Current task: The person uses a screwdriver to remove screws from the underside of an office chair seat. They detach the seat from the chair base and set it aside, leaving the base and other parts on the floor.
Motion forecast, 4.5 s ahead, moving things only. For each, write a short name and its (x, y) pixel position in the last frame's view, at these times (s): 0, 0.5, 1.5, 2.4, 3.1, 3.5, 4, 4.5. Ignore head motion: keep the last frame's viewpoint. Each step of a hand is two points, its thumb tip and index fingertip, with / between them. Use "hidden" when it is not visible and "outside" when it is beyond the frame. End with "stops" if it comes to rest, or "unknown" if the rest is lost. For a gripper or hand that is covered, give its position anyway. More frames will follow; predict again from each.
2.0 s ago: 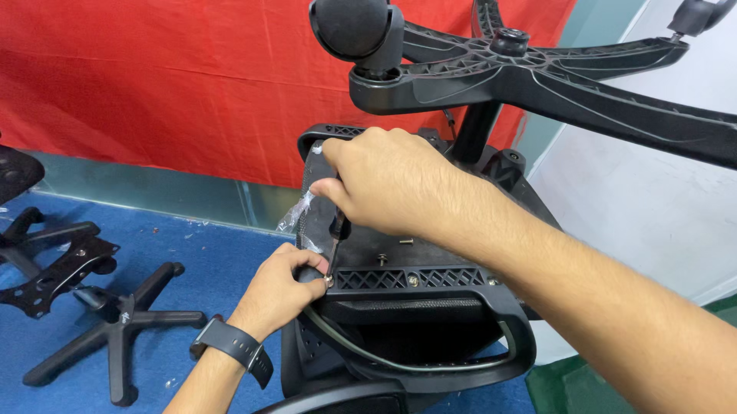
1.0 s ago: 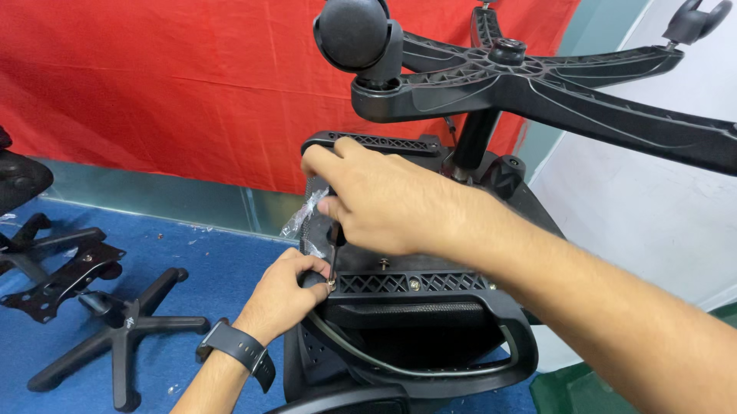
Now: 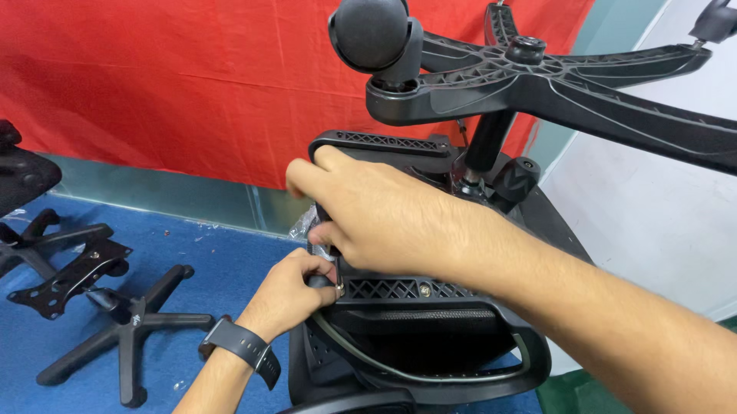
black-handled screwdriver: (332, 239) (335, 231) (340, 231) (344, 223) (341, 231) (332, 230) (331, 224) (350, 226)
left hand: (337, 296)/(332, 285) (341, 295)/(327, 288) (350, 291)/(339, 269) (356, 280)/(333, 279) (339, 289)/(334, 279) (344, 291)/(335, 280) (344, 289)/(336, 279) (347, 282)/(336, 274)
right hand: (322, 240)/(308, 197) (336, 237)/(323, 211) (320, 217)/(336, 188) (347, 233)/(332, 207) (320, 215)/(348, 173) (311, 240)/(284, 196) (301, 234)/(298, 163) (357, 216)/(340, 204)

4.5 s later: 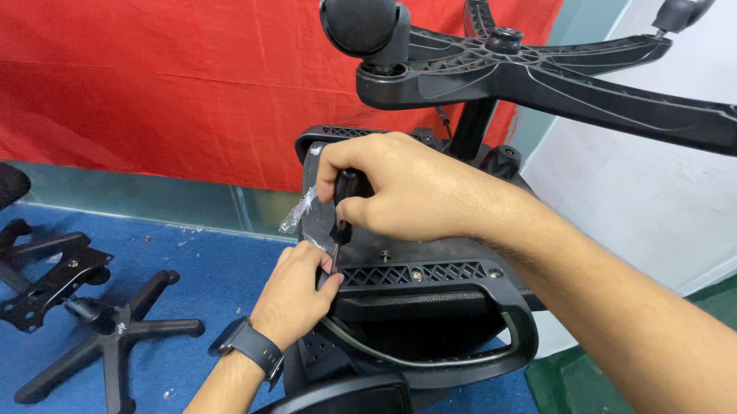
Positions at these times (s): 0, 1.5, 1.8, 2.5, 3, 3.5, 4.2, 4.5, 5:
black-handled screwdriver: (342, 221) (447, 254) (448, 228) (414, 220) (406, 221) (409, 217) stops
black office chair: (426, 232) (442, 224) (429, 220) (424, 217) (426, 215) (424, 209) stops
brass-colored screw: (417, 275) (417, 275) (417, 275) (417, 275) (417, 275) (386, 249) stops
left hand: (339, 279)/(328, 272) (343, 269)/(350, 259) (327, 261)/(337, 253) (310, 241)/(318, 238) (377, 275)/(367, 248) (382, 286)/(374, 249) stops
right hand: (348, 211)/(331, 199) (481, 234)/(474, 229) (466, 203)/(473, 197) (417, 199)/(428, 184) (406, 193)/(417, 177) (404, 194)/(423, 181) (401, 210)/(419, 180) (402, 209)/(423, 179) (402, 202)/(426, 175)

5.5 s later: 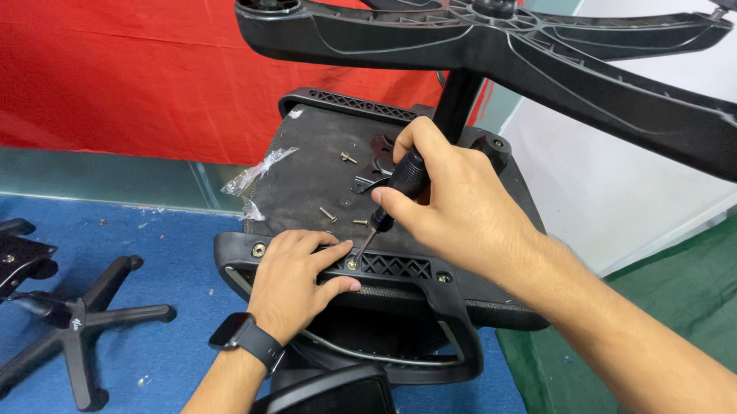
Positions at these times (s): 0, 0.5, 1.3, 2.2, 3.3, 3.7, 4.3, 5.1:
black-handled screwdriver: (386, 213) (377, 214) (362, 211) (364, 212) (374, 209) (378, 209) (379, 207) (370, 209)
left hand: (358, 285)/(347, 244) (358, 287)/(349, 245) (358, 283)/(349, 245) (357, 283)/(349, 243) (361, 285)/(349, 242) (361, 287)/(352, 244) (379, 256)/(363, 212) (373, 232)/(380, 232)
right hand: (382, 194)/(406, 162) (357, 194)/(392, 159) (354, 204)/(353, 163) (337, 203)/(345, 150) (356, 190)/(381, 173) (389, 211)/(385, 189) (368, 120)/(369, 135) (356, 112)/(368, 139)

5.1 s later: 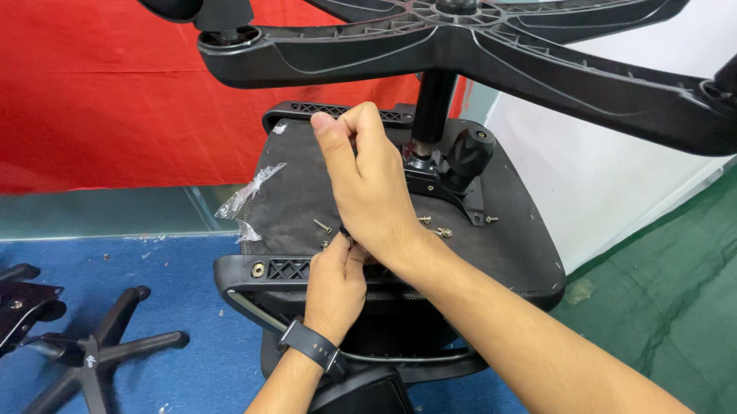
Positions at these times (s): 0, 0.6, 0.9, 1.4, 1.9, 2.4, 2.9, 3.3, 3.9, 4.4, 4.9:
black-handled screwdriver: (351, 219) (344, 219) (340, 218) (340, 225) (340, 232) (344, 228) (343, 209) (345, 217) (336, 221) (331, 216) (327, 212)
black office chair: (394, 214) (394, 214) (394, 214) (394, 214) (394, 214) (394, 214) (394, 214) (394, 214) (394, 214) (379, 209) (374, 210)
brass-colored screw: hidden hidden hidden hidden hidden hidden hidden (333, 270) (330, 274) (323, 275) (315, 268)
left hand: (361, 239)/(369, 238) (364, 242)/(376, 242) (365, 245)/(374, 241) (364, 254)/(366, 244) (366, 250)/(371, 244) (370, 252)/(374, 238) (371, 256)/(372, 249) (368, 254)/(373, 242) (362, 252)/(366, 239) (349, 250)/(355, 236) (335, 245)/(342, 234)
right hand: (325, 125)/(342, 149) (302, 169)/(342, 157) (343, 205)/(337, 186) (306, 198)/(330, 177) (314, 196)/(351, 189) (317, 195)/(353, 177) (310, 217)/(335, 162) (324, 207)/(342, 185) (317, 210)/(317, 188) (311, 205)/(312, 183) (316, 197)/(327, 165)

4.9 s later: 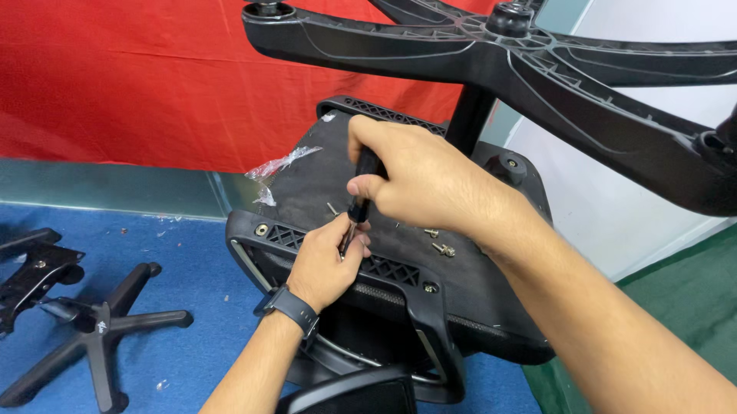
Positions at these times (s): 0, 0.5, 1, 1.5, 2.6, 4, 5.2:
black-handled screwdriver: (359, 204) (360, 203) (371, 203) (362, 201) (379, 207) (385, 206) (373, 211)
brass-colored screw: (342, 254) (342, 259) (346, 259) (344, 257) (358, 254) stops
left hand: (358, 238)/(366, 229) (357, 240)/(363, 232) (379, 284)/(354, 214) (368, 287)/(346, 237) (364, 280)/(352, 239) (363, 287)/(354, 240) (352, 265)/(349, 253)
right hand: (351, 188)/(364, 160) (348, 175)/(371, 151) (363, 175)/(398, 147) (339, 207)/(359, 150) (395, 214)/(367, 202) (376, 205)/(378, 176) (362, 198)/(394, 172)

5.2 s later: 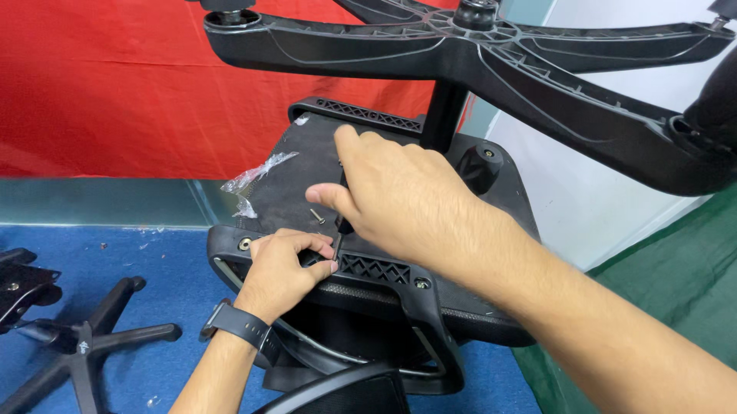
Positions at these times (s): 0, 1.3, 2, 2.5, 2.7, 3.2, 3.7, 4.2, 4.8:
black-handled screwdriver: (346, 213) (346, 208) (338, 213) (338, 216) (332, 211) (330, 213) (317, 217) (320, 210) (334, 209)
brass-colored screw: (334, 262) (335, 259) (336, 258) (337, 260) (337, 260) (329, 262) (321, 264) (312, 263) (321, 262)
left hand: (332, 267)/(328, 256) (334, 272)/(329, 261) (332, 270)/(328, 259) (333, 270)/(328, 259) (333, 269)/(329, 260) (335, 284)/(327, 261) (333, 284)/(322, 263) (335, 284)/(323, 265) (339, 284)/(329, 263)
right hand: (332, 199)/(365, 171) (333, 198)/(357, 165) (302, 203)/(319, 190) (327, 226)/(321, 209) (309, 208)/(344, 168) (311, 227)/(303, 174) (317, 233)/(303, 214) (300, 220)/(279, 175) (318, 196)/(366, 175)

